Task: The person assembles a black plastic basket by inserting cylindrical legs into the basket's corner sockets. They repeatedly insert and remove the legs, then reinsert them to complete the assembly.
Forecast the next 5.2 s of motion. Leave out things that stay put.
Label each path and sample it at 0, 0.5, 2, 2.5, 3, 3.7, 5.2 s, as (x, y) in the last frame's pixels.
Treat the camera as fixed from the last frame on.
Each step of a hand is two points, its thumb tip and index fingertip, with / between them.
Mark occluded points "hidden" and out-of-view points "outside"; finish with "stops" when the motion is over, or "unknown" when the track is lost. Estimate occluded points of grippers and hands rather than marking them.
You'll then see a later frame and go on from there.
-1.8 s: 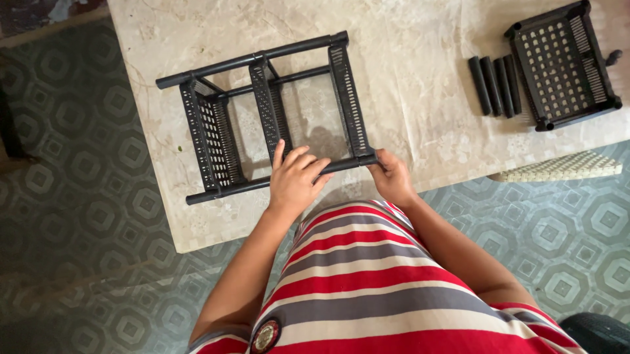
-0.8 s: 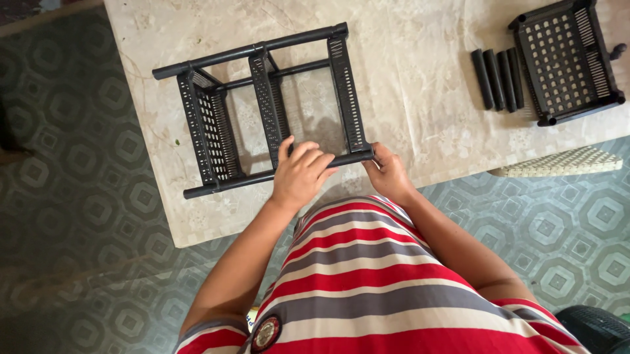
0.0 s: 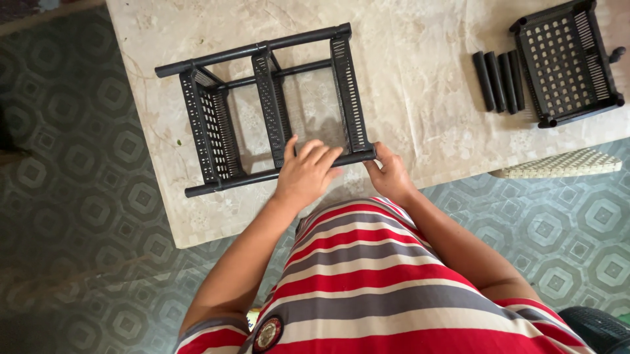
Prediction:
black plastic tiered basket rack: (272, 110) (271, 110) (270, 114) (270, 111) (269, 109) (270, 109) (280, 120)
left hand: (341, 173)/(334, 154) (340, 171)/(335, 156) (332, 174)/(326, 161) (336, 177)/(328, 159) (337, 173)/(330, 158) (339, 173)/(330, 162) (285, 78)/(267, 39)
right hand: (365, 159)/(364, 153) (365, 158)/(366, 152) (357, 172)/(367, 133) (356, 175)/(370, 131) (355, 178)/(371, 133) (354, 181)/(371, 134) (352, 106)/(355, 93)

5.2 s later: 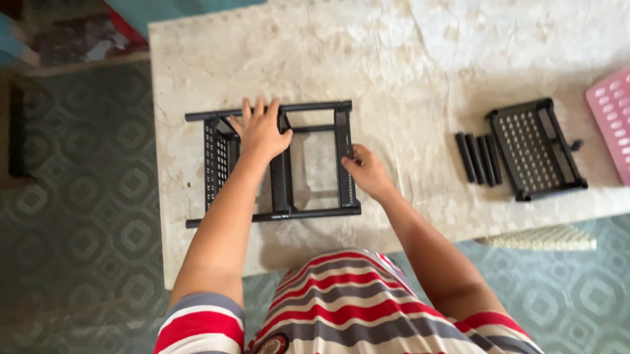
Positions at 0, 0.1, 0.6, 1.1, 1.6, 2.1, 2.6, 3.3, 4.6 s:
black plastic tiered basket rack: (279, 165) (279, 162) (263, 155) (263, 153) (260, 156) (259, 158) (257, 159) (256, 159) (248, 162)
left hand: (288, 130)/(276, 97) (285, 118)/(276, 100) (288, 181)/(274, 164) (303, 199)/(291, 172) (325, 197)/(322, 179) (326, 196)/(318, 182) (326, 200)/(318, 183) (325, 200)/(317, 187) (280, 130)/(274, 101)
right hand: (345, 160)/(348, 149) (342, 158)/(344, 148) (349, 184)/(357, 184) (363, 193)/(360, 175) (367, 174)/(356, 169) (364, 176)/(354, 171) (361, 178)/(354, 173) (358, 179)/(354, 171) (332, 128)/(326, 117)

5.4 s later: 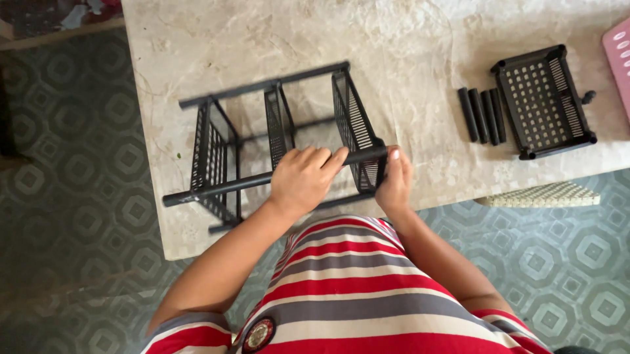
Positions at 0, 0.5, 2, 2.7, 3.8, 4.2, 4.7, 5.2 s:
black plastic tiered basket rack: (282, 138) (273, 124) (272, 123) (272, 119) (260, 120) (285, 125) (277, 125) (276, 127)
left hand: (337, 168)/(343, 152) (332, 180)/(329, 168) (333, 182)/(326, 172) (331, 181)/(330, 167) (269, 117)/(249, 95) (302, 171)/(280, 150) (329, 187)/(322, 169) (339, 173)/(332, 162)
right hand: (395, 150)/(378, 153) (367, 163)/(359, 167) (360, 168)/(354, 164) (359, 167)/(354, 162) (339, 135)/(337, 119) (359, 167)/(359, 160) (395, 150)/(379, 148) (380, 153)/(370, 153)

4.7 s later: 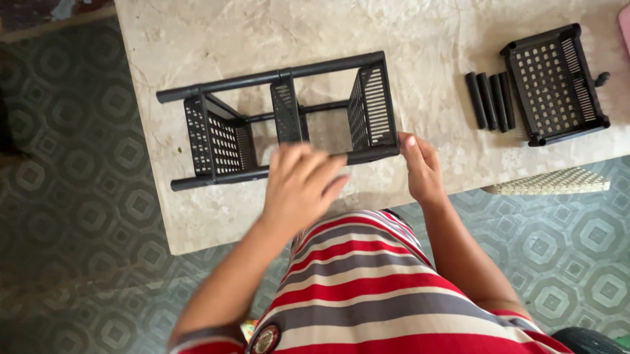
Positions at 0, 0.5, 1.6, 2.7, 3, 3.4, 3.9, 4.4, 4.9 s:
black plastic tiered basket rack: (287, 120) (286, 122) (285, 125) (301, 79) (330, 52) (348, 84) (344, 85) (350, 76) (355, 76)
left hand: (345, 184)/(338, 165) (355, 168)/(346, 156) (360, 172)/(357, 155) (262, 134)/(258, 119) (270, 140)/(248, 120) (297, 168)/(285, 149) (262, 104)/(244, 77) (259, 79)/(255, 64) (254, 73)/(252, 57)
right hand: (409, 141)/(391, 139) (395, 145)/(383, 145) (395, 148)/(381, 147) (402, 148)/(389, 130) (403, 117)/(410, 89) (409, 141)/(409, 120) (337, 177)/(336, 160) (277, 177)/(269, 153) (283, 177)/(271, 161)

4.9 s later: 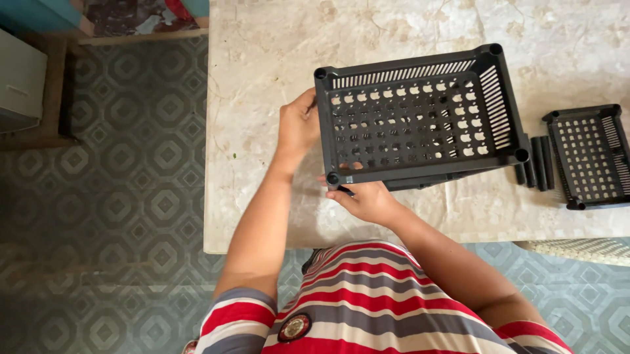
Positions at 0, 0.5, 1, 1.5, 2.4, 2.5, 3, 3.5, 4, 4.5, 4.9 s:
black plastic tiered basket rack: (413, 120) (414, 119) (415, 119) (406, 119) (344, 123) (353, 124) (360, 124) (362, 103) (370, 97) (354, 101) (359, 101)
left hand: (324, 99)/(326, 86) (327, 174)/(332, 161) (346, 196)/(335, 174) (331, 203)/(307, 195) (422, 192)/(429, 181) (431, 189)/(433, 179) (433, 189)/(434, 175) (373, 206)/(383, 178) (378, 213)/(376, 200) (410, 181)/(402, 166) (408, 184)/(405, 169)
right hand: (327, 196)/(321, 178) (335, 190)/(335, 168) (337, 192)/(340, 178) (374, 202)/(374, 195) (462, 184)/(443, 165) (463, 175)/(437, 161) (461, 176)/(442, 159) (518, 158)/(525, 129) (436, 149)/(426, 129) (408, 174)/(403, 160) (411, 177)/(407, 165)

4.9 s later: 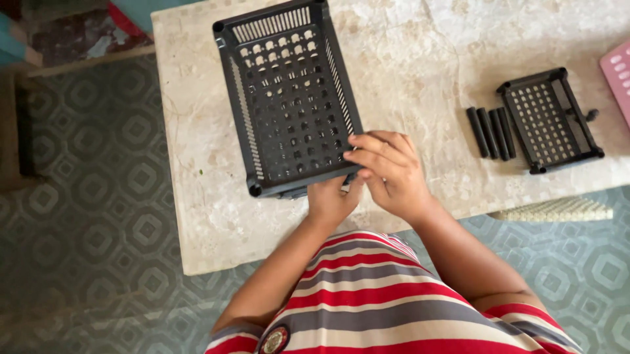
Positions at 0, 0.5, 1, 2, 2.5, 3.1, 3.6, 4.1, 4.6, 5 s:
black plastic tiered basket rack: (289, 102) (381, 93) (399, 108) (354, 105) (354, 105) (349, 84) (351, 87) (363, 77) (354, 81) (361, 76)
black cylindrical plastic leg: (477, 133) (477, 133) (460, 141) (435, 153) (537, 79) (482, 53) (477, 67) (509, 68) (494, 68) (500, 69)
left hand: (364, 174)/(358, 161) (385, 198)/(390, 182) (349, 195)/(347, 190) (397, 209)/(398, 194) (413, 152)/(424, 137) (455, 90)/(463, 66) (440, 98)/(468, 48) (453, 95)/(483, 46) (451, 93)/(475, 44) (461, 81)/(478, 32)
right hand: (356, 167)/(351, 156) (392, 210)/(401, 190) (450, 160)/(467, 139) (430, 154)/(438, 155) (490, 112)/(497, 87) (462, 92)/(476, 65) (463, 105)/(473, 72) (487, 100)/(497, 65) (459, 97)/(473, 75) (469, 97)/(483, 71)

